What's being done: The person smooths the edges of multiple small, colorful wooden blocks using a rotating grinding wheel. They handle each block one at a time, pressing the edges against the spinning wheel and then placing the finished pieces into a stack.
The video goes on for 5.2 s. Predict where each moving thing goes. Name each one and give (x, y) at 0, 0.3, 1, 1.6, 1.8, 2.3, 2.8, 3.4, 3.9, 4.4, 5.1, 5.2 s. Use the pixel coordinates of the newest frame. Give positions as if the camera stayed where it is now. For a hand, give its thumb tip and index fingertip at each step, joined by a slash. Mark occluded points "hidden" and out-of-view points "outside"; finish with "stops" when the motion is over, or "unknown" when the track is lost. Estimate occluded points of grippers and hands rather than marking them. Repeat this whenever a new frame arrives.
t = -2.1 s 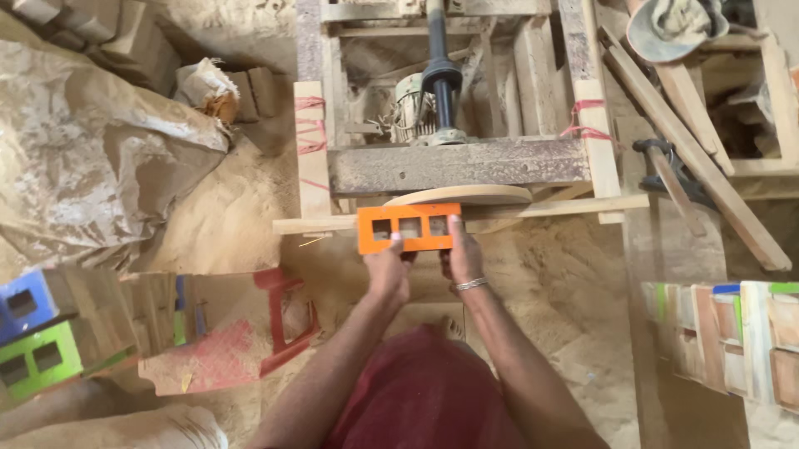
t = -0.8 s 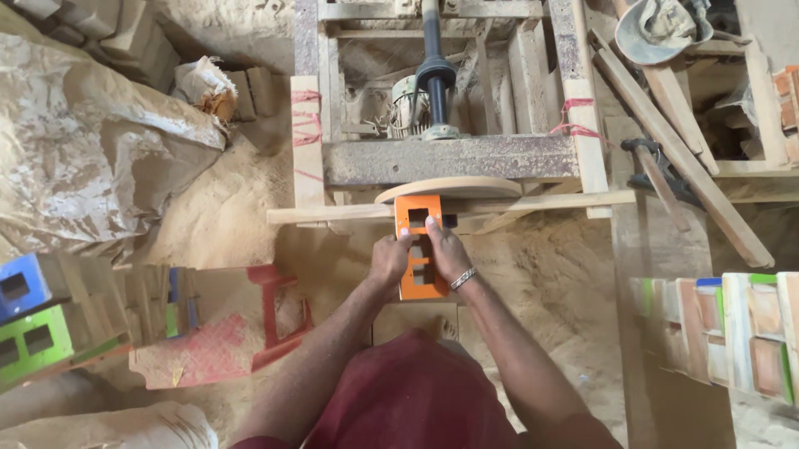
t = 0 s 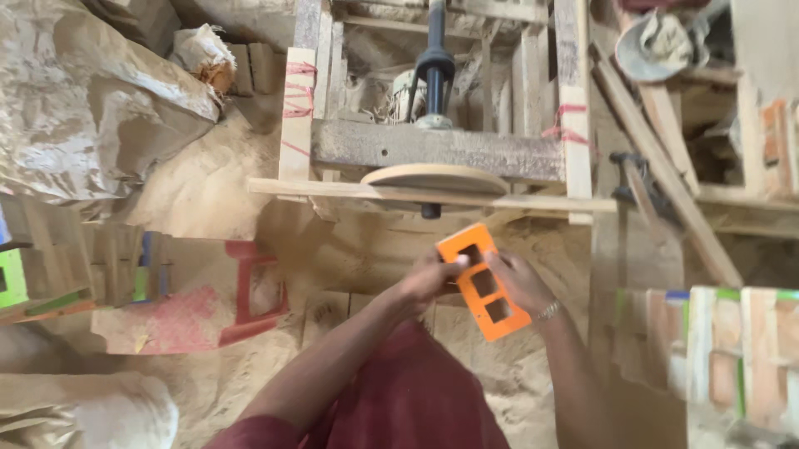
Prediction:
orange three-hole wooden block: (484, 282) (429, 228) (398, 259) (393, 227) (386, 231) (372, 267) (424, 213) (396, 265) (400, 231) (388, 225) (764, 434) outside
left hand: (462, 252)/(463, 241) (399, 220)/(409, 212) (390, 217)/(401, 215) (371, 243)/(382, 250) (363, 241)/(372, 250) (342, 256)/(344, 245) (399, 210)/(412, 209) (399, 247)/(403, 230) (367, 248)/(388, 253) (351, 222)/(358, 231) outside/(684, 427) outside/(666, 443)
right hand: (490, 245)/(479, 243) (475, 228)/(458, 231) (436, 259)/(418, 264) (417, 197)/(408, 203) (416, 200)/(407, 210) (410, 257)/(407, 247) (454, 206)/(448, 214) (426, 248)/(419, 246) (424, 201)/(416, 218) (422, 216)/(410, 223) outside outside

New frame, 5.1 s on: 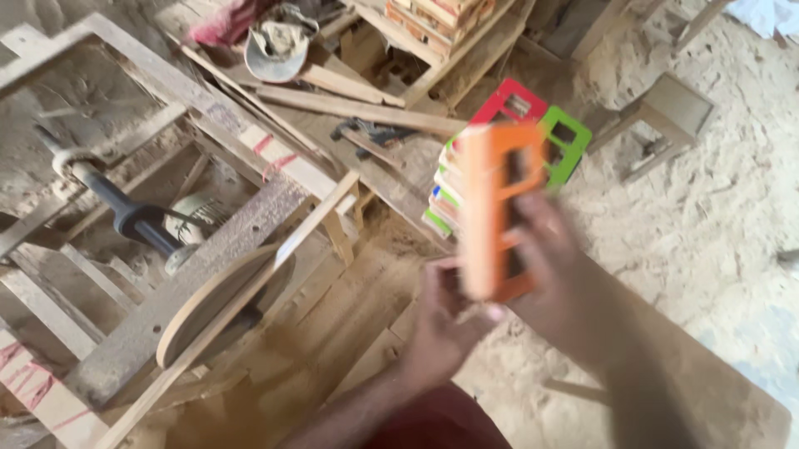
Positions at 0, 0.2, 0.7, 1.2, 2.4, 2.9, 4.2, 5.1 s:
orange three-hole wooden block: (506, 210) (558, 110) (505, 93) hidden hidden hidden hidden hidden
red three-hole wooden block: outside outside outside outside outside (266, 403) (233, 328) (202, 401)
left hand: (494, 304)/(467, 265) (504, 297)/(491, 275) (323, 387)/(321, 395) outside outside/(242, 448) (295, 397)/(303, 396) (310, 289)/(322, 280) (233, 361)/(254, 357)
right hand: (515, 272)/(515, 232) (601, 176)/(578, 140) (580, 107)/(527, 82) (334, 341)/(285, 320) outside/(264, 404) (342, 337)/(331, 335) (308, 250)/(314, 261) (235, 340)/(245, 357)

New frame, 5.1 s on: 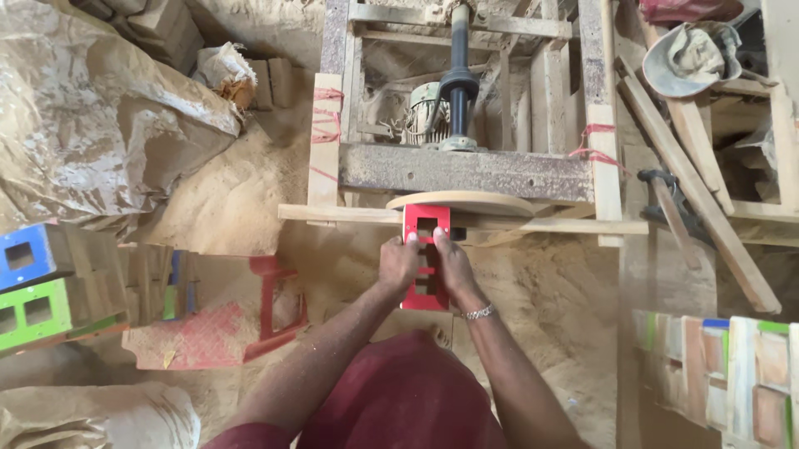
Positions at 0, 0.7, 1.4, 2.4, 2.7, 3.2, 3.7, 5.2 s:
red three-hole wooden block: (426, 256) (498, 315) (401, 227) (520, 344) (447, 280) (473, 260) (516, 320) (447, 290)
left hand: (416, 234)/(422, 244) (488, 276)/(489, 264) (389, 228)/(380, 217) (488, 314)/(484, 294) (429, 252)/(440, 260) (463, 248)/(465, 254) (501, 276)/(506, 272) (416, 282)/(431, 291)
right hand: (442, 230)/(423, 240) (508, 272)/(494, 270) (451, 226)/(435, 246) (522, 301)/(525, 292) (458, 256)/(440, 260) (489, 246)/(471, 255) (524, 278)/(510, 279) (472, 248)/(462, 254)

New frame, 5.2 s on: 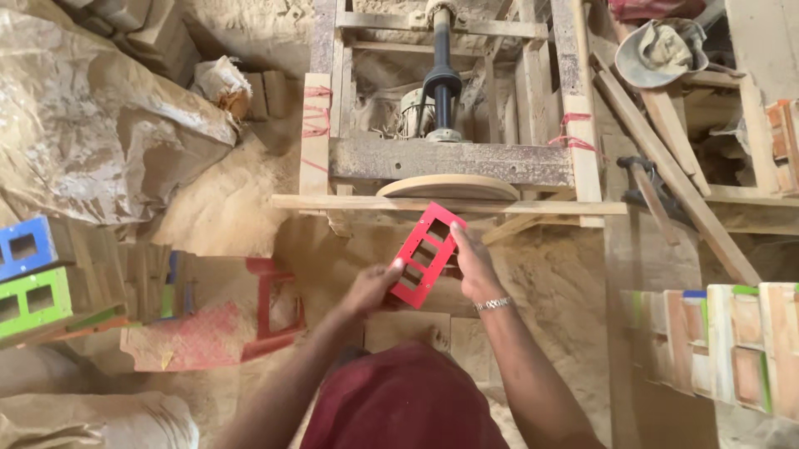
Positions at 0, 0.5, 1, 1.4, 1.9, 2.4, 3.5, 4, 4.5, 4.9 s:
red three-hole wooden block: (426, 254) (416, 240) (416, 279) (426, 252) (405, 230) (457, 256) (451, 239) (427, 280) (425, 246) (405, 236)
left hand: (402, 260)/(418, 269) (384, 233)/(397, 243) (382, 303)/(378, 278) (397, 269)/(411, 264) (376, 226)/(387, 233) (422, 253)/(428, 246) (432, 217)/(446, 221) (421, 271)/(422, 254) (398, 257)/(413, 259) (378, 233)/(387, 235)
right hand: (455, 226)/(446, 234) (450, 215)/(439, 226) (461, 285)/(462, 261) (454, 219)/(470, 226) (447, 220)/(452, 226) (491, 247)/(480, 248) (486, 235)/(471, 243) (448, 266)/(448, 255) (450, 214)/(448, 231) (444, 214)/(442, 235)

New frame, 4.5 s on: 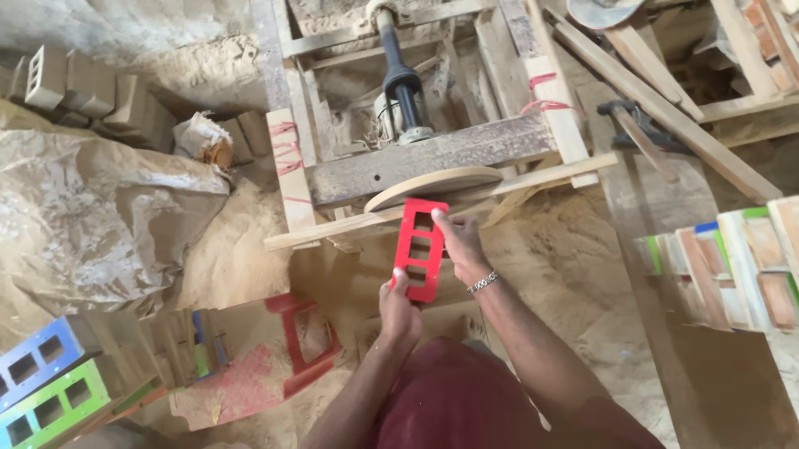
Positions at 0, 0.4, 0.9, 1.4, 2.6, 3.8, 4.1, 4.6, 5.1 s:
red three-hole wooden block: (421, 249) (400, 244) (409, 252) (493, 291) outside hidden hidden hidden hidden
green three-hole wooden block: (50, 410) (50, 410) (50, 410) hidden hidden (65, 392) (217, 370) (516, 285) (491, 297)
left hand: (396, 267)/(412, 265) (373, 247)/(383, 246) (385, 259)/(397, 257) (466, 332)/(448, 308) (589, 296)/(583, 295) (162, 358)/(150, 363) (327, 347)/(305, 351) (468, 338)/(440, 322) (437, 302)/(434, 300)
right hand: (436, 212)/(440, 228) (430, 213)/(434, 234) (424, 208)/(431, 224) (534, 290)/(538, 263) outside (481, 297)/(482, 280) (435, 332)/(427, 306) (515, 309)/(499, 294) (510, 289)/(494, 288)

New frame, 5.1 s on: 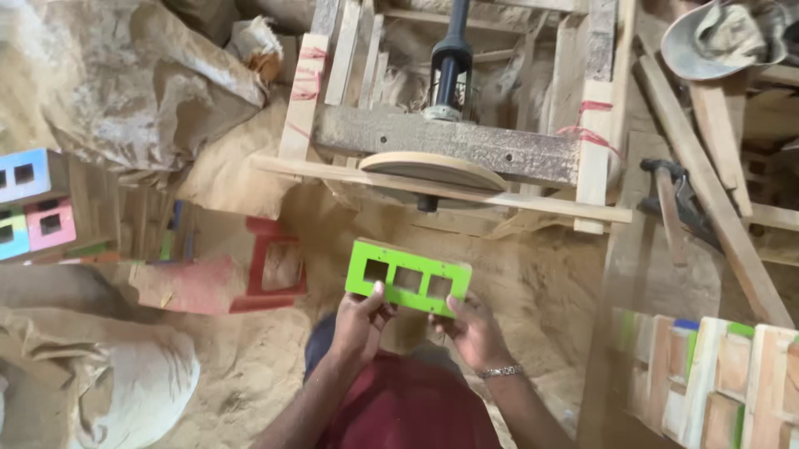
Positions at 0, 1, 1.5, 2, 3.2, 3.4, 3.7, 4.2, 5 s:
green three-hole wooden block: (407, 278) (394, 190) (489, 204) (399, 265) (439, 259) (389, 228) (372, 189) (425, 192) (410, 246)
left hand: (382, 275)/(382, 272) (380, 197)/(381, 194) (473, 214)/(466, 218) (393, 252)/(400, 240) (424, 236)/(434, 226) (365, 221)/(370, 208) (355, 196)/(350, 183) (413, 197)/(406, 185) (403, 237)/(406, 233)
right hand: (451, 293)/(440, 287) (438, 186)/(425, 209) (530, 205)/(510, 224) (418, 236)/(419, 241) (452, 232)/(454, 229) (437, 223)/(429, 227) (414, 194)/(399, 214) (474, 194)/(458, 212) (429, 222)/(433, 240)

